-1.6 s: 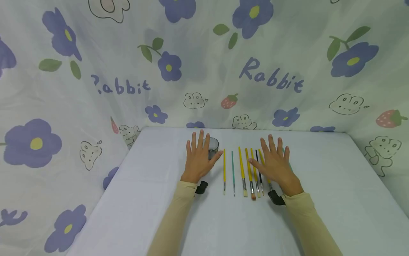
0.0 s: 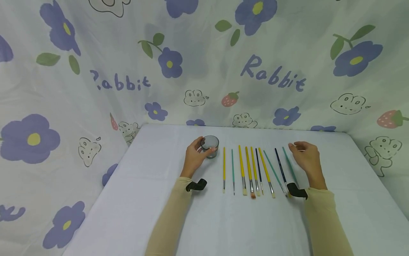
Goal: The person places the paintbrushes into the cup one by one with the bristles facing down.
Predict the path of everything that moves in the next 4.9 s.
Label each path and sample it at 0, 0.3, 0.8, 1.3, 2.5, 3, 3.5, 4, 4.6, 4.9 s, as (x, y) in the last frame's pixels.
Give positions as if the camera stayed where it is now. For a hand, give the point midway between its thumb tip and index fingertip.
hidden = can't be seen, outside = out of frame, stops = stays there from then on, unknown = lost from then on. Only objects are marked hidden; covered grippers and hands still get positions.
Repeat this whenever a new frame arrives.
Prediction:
teal paintbrush: (291, 170) (291, 170) (291, 170) (292, 170) (289, 165) (286, 156) (280, 152) (268, 144) (250, 133) (244, 131)
right hand: (287, 144) (286, 149) (284, 157) (285, 164) (287, 158) (284, 151) (280, 145) (267, 138) (249, 129) (243, 125)

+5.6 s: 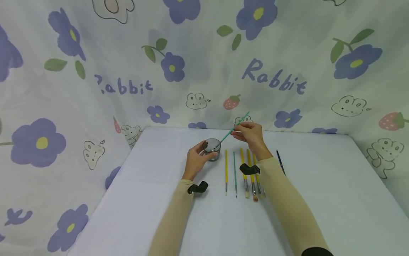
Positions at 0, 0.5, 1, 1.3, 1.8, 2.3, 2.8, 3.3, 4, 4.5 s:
teal paintbrush: (231, 132) (225, 134) (222, 136) (221, 137) (216, 136) stops
right hand: (230, 126) (221, 130) (217, 132) (216, 134) (214, 135) (217, 136) (244, 135) (271, 141) (278, 153) (276, 161)

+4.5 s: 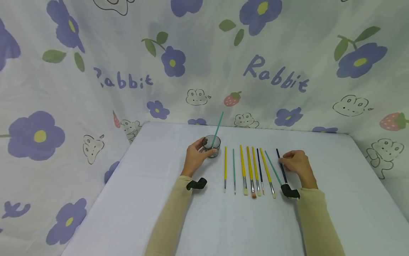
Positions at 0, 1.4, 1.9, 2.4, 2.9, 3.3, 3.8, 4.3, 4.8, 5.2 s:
dark blue paintbrush: (284, 173) (282, 173) (279, 170) (274, 163) (269, 156) (266, 150) (256, 140) (246, 131) (237, 127) (230, 127)
right hand: (276, 160) (276, 165) (273, 159) (271, 152) (269, 146) (265, 144) (256, 134) (246, 125) (237, 121) (229, 122)

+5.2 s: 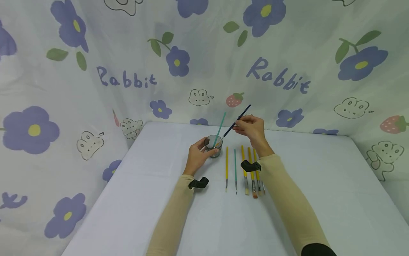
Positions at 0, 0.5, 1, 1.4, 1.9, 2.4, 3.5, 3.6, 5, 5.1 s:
dark blue paintbrush: (232, 127) (227, 131) (223, 134) (220, 131) stops
right hand: (231, 121) (224, 125) (219, 129) (219, 130) (229, 129) (253, 137) (266, 156) (266, 158) (268, 166) (268, 165)

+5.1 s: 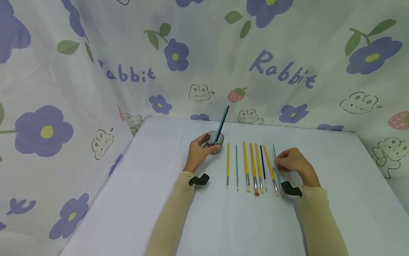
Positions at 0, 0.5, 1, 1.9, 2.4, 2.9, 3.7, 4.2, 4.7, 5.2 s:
thin teal paintbrush: (278, 170) (274, 164) (271, 159) (260, 138) (252, 130) (246, 124) (235, 121) (229, 124) (226, 128) (225, 130)
right hand: (270, 163) (269, 156) (268, 150) (258, 133) (251, 125) (245, 119) (231, 117) (226, 119) (223, 124) (221, 127)

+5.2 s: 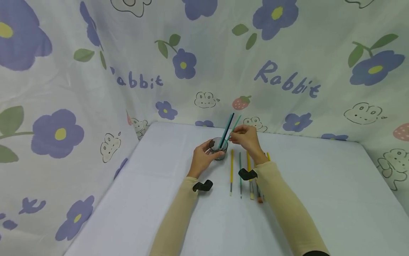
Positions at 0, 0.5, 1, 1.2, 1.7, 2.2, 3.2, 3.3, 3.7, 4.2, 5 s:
yellow paintbrush: (269, 157) (269, 157) (269, 157) (269, 157) (269, 157) (269, 157) (279, 172) (281, 173) (284, 174) (283, 171) (274, 161)
right hand: (225, 133) (228, 133) (244, 136) (253, 139) (266, 147) (268, 156) (268, 168) (268, 169) (269, 170) (271, 163) (270, 151)

